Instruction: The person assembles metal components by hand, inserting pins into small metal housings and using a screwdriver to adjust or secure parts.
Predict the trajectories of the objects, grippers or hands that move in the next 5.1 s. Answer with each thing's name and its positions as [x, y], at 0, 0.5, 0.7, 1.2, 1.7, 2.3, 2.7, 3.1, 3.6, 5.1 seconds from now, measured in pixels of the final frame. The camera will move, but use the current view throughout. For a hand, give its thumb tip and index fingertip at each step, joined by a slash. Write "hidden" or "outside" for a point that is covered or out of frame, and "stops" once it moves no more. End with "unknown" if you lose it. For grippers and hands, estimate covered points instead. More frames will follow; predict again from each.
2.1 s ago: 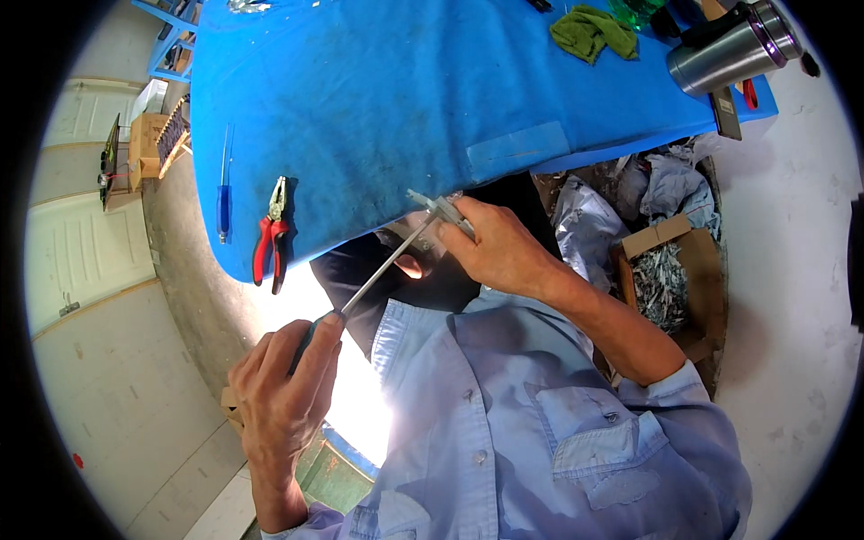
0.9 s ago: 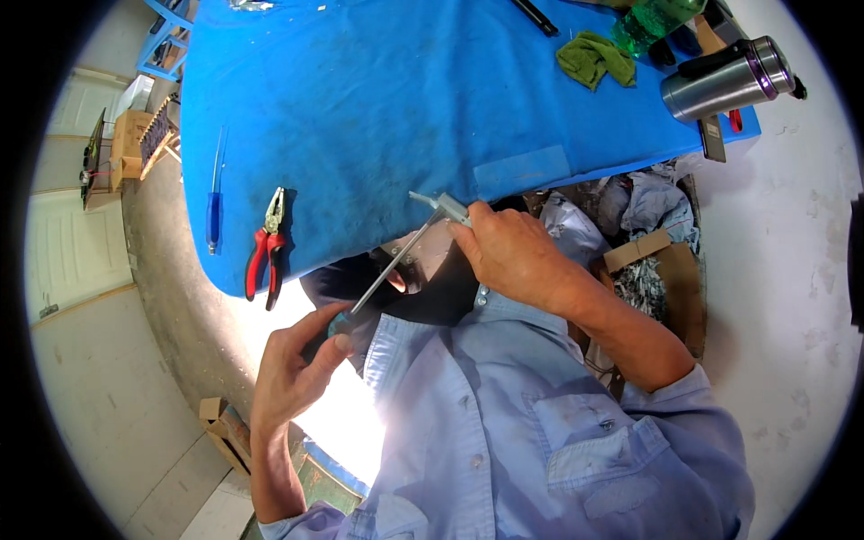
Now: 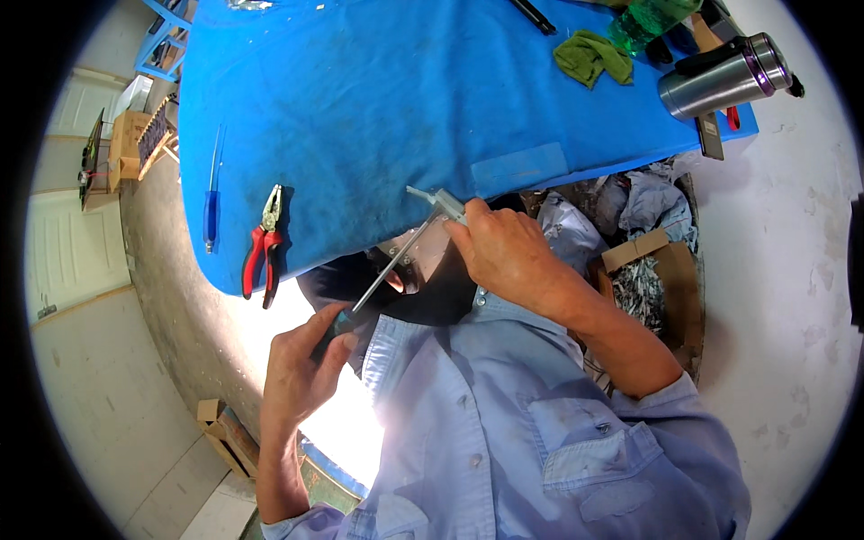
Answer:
left hand: [358, 338]/[344, 312] [343, 332]/[335, 298] [349, 333]/[339, 300] [354, 331]/[343, 302] [352, 329]/[343, 297] [349, 328]/[344, 294] [366, 333]/[357, 308] [362, 333]/[354, 300] [363, 337]/[358, 305] [359, 345]/[352, 325]
right hand: [450, 229]/[477, 233] [452, 231]/[479, 234] [452, 230]/[479, 231] [453, 232]/[479, 233] [455, 229]/[481, 230] [456, 231]/[481, 232] [460, 227]/[483, 226] [459, 230]/[485, 229] [461, 227]/[485, 226] [478, 225]/[463, 240]

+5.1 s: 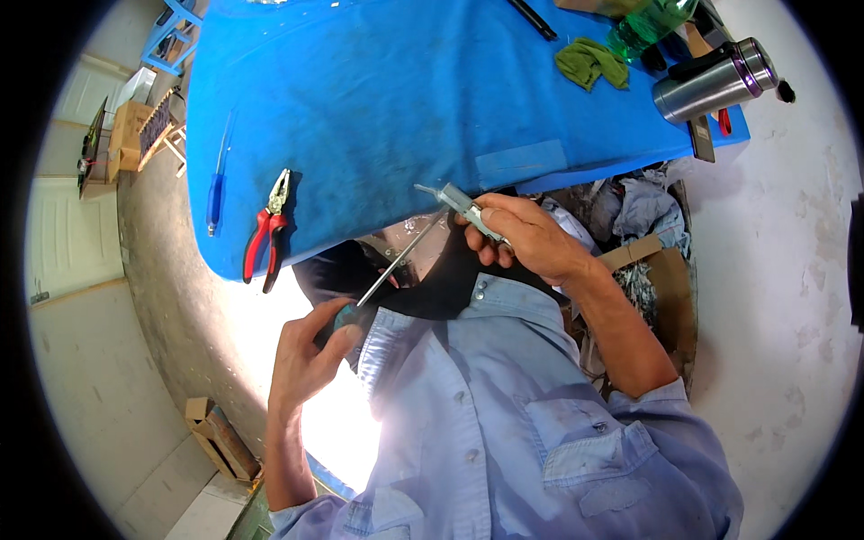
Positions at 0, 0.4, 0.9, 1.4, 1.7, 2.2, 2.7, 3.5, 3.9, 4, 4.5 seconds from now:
green-handled screwdriver: [371, 292] [378, 307] [377, 331] [374, 321] [363, 316] [336, 313] [393, 303] [375, 309] [386, 324] stops
small metal housing: [460, 202] [465, 202] [487, 204] [485, 209] [488, 208] [474, 222] [476, 241] [473, 238] [468, 222] stops
thin metal bracket: [431, 190] [449, 171] [507, 185] [510, 189] [528, 214] [511, 219] [501, 234] [507, 233] [505, 222] stops
white plastic insert: [491, 231] [476, 249] [450, 230] [444, 232] [435, 199] [426, 222] [429, 243] [432, 239] [424, 218] stops
left hand: [359, 330]/[352, 312] [373, 350]/[359, 327] [363, 376]/[352, 341] [361, 367]/[350, 337] [353, 361]/[337, 331] [345, 385]/[310, 361] [378, 358]/[366, 327] [368, 361]/[354, 334] [372, 372]/[364, 347] stops
right hand: [480, 215]/[465, 230] [475, 222]/[457, 216] [475, 223]/[467, 209] [471, 229]/[465, 211] [475, 219]/[474, 198] [469, 211]/[459, 213] [458, 230]/[453, 240] [467, 223]/[458, 234] [468, 209]/[455, 214] [466, 209]/[454, 212] [455, 223]/[451, 214]

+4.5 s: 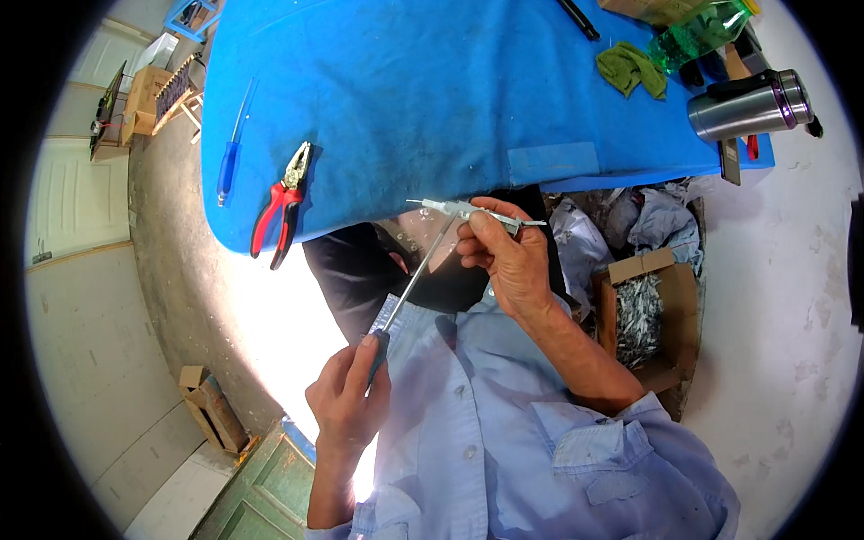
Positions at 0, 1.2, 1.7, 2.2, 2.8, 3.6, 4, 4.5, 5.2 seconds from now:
green-handled screwdriver: [394, 315] [396, 315] [347, 266] [334, 234] [335, 236] [322, 232] [358, 169] [374, 139] [374, 139]
small metal housing: [491, 217] [492, 217] [493, 214] [493, 213] [488, 213] [502, 214] [511, 225] [504, 250] [490, 257]
thin metal bracket: [527, 223] [525, 221] [527, 217] [524, 215] [519, 208] [533, 207] [544, 221] [531, 250] [501, 240]
white plastic insert: [445, 207] [443, 206] [444, 202] [444, 201] [445, 205] [456, 218] [466, 227] [457, 249] [458, 290]
left hand: [374, 362]/[370, 336] [371, 366]/[376, 334] [311, 304]/[315, 264] [286, 260]/[296, 230] [296, 258]/[297, 231] [306, 283]/[295, 252] [347, 213]/[329, 183] [415, 239]/[404, 196] [452, 309]/[450, 278]
right hand: [480, 216]/[474, 205] [471, 217]/[467, 207] [471, 217]/[468, 202] [470, 222]/[468, 201] [468, 225]/[465, 200] [490, 217]/[487, 204] [495, 234]/[494, 215] [478, 266]/[481, 239] [480, 285]/[478, 252]

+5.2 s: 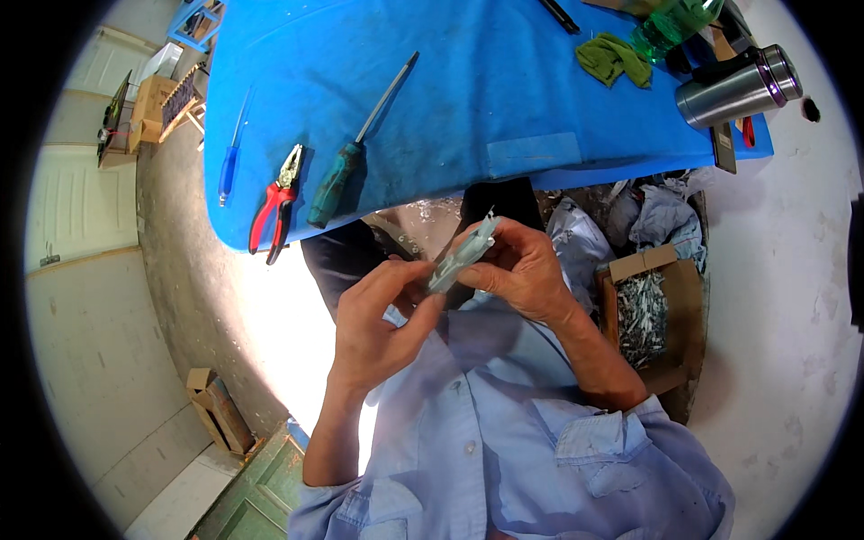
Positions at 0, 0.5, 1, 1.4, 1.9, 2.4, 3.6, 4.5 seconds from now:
small metal housing: [471, 248] [462, 255] [458, 260] [454, 261] [452, 262] [455, 256] [464, 261] [667, 292]
thin metal bracket: [482, 231] [465, 238] [458, 245] [448, 252] [426, 263] [411, 264] [414, 221] hidden
white plastic insert: [440, 281] [437, 288] [440, 290] [437, 308] [433, 306] [437, 298] [478, 301] hidden
left hand: [435, 300]/[432, 269] [434, 303]/[434, 279] [442, 302]/[435, 288] [435, 300]/[438, 290] [418, 296]/[423, 288] [408, 289]/[418, 285] [408, 283]/[430, 291] [388, 274]/[399, 272]
right hand: [461, 275]/[459, 243] [457, 283]/[446, 239] [455, 286]/[449, 250] [452, 284]/[442, 251] [455, 273]/[438, 244] [464, 262]/[439, 233] [445, 255]/[426, 249] [659, 282]/[655, 286]

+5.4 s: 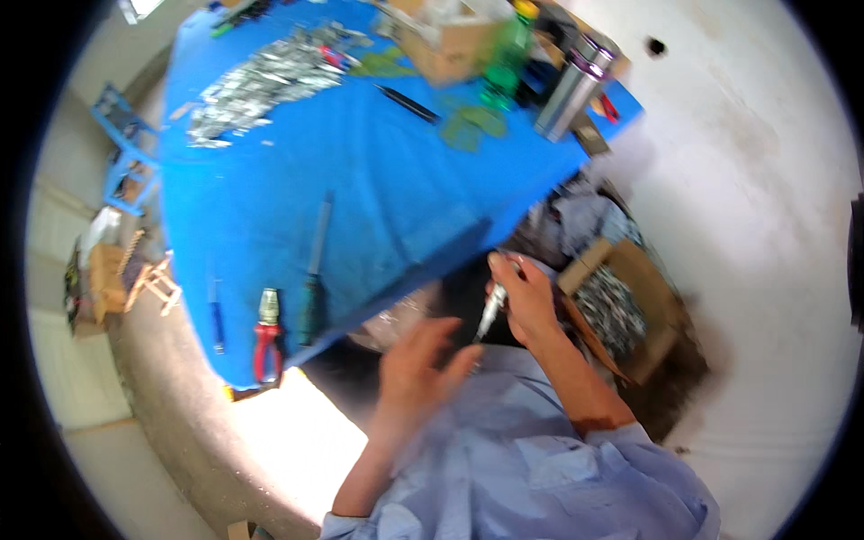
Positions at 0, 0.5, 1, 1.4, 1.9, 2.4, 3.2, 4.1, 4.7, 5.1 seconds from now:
small metal housing: [501, 288] [499, 278] [512, 266] [490, 246] [410, 289] [408, 301] [404, 319] [386, 312] stops
white plastic insert: [487, 319] [497, 304] [512, 292] [485, 269] [398, 299] [389, 313] [387, 327] [375, 320] stops
right hand: [498, 260]/[494, 262] [491, 236]/[488, 243] [501, 227]/[500, 241] [491, 201]/[482, 217] [416, 277]/[407, 278] [411, 290]/[407, 297] [411, 329]/[397, 307] [386, 320]/[394, 302] [389, 317]/[392, 302] [393, 315]/[397, 303]

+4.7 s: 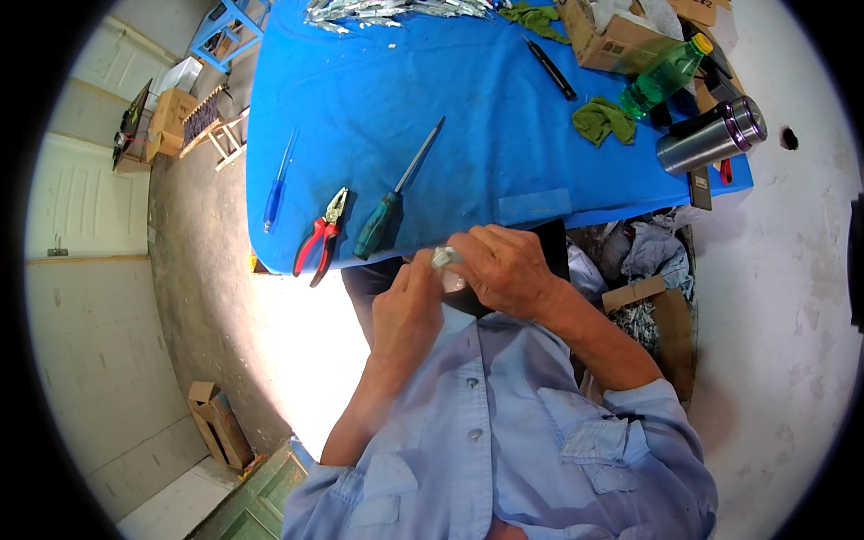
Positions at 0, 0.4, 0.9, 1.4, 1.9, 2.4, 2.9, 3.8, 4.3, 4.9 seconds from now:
small metal housing: [454, 255] [457, 257] [477, 269] [478, 286] [464, 298] [465, 289] [462, 282] [458, 267] [466, 275] [456, 284]
white plastic insert: [439, 259] [441, 262] [448, 271] [450, 283] [442, 298] [444, 291] [441, 288] [438, 283] [420, 261] [418, 260]
left hand: [433, 273]/[432, 255] [435, 273]/[435, 254] [443, 286]/[437, 255] [443, 295]/[436, 274] [439, 309]/[426, 296] [440, 302]/[425, 300] [441, 296]/[428, 304] [440, 297]/[437, 306] [431, 275]/[438, 270] [427, 270]/[438, 282]
right hand: [454, 266]/[464, 253] [457, 265]/[466, 256] [475, 281]/[475, 261] [467, 295]/[469, 289] [466, 303]/[471, 320] [460, 295]/[466, 305] [457, 291]/[461, 306] [449, 276]/[454, 262] [453, 283]/[452, 263] [451, 294]/[445, 267]

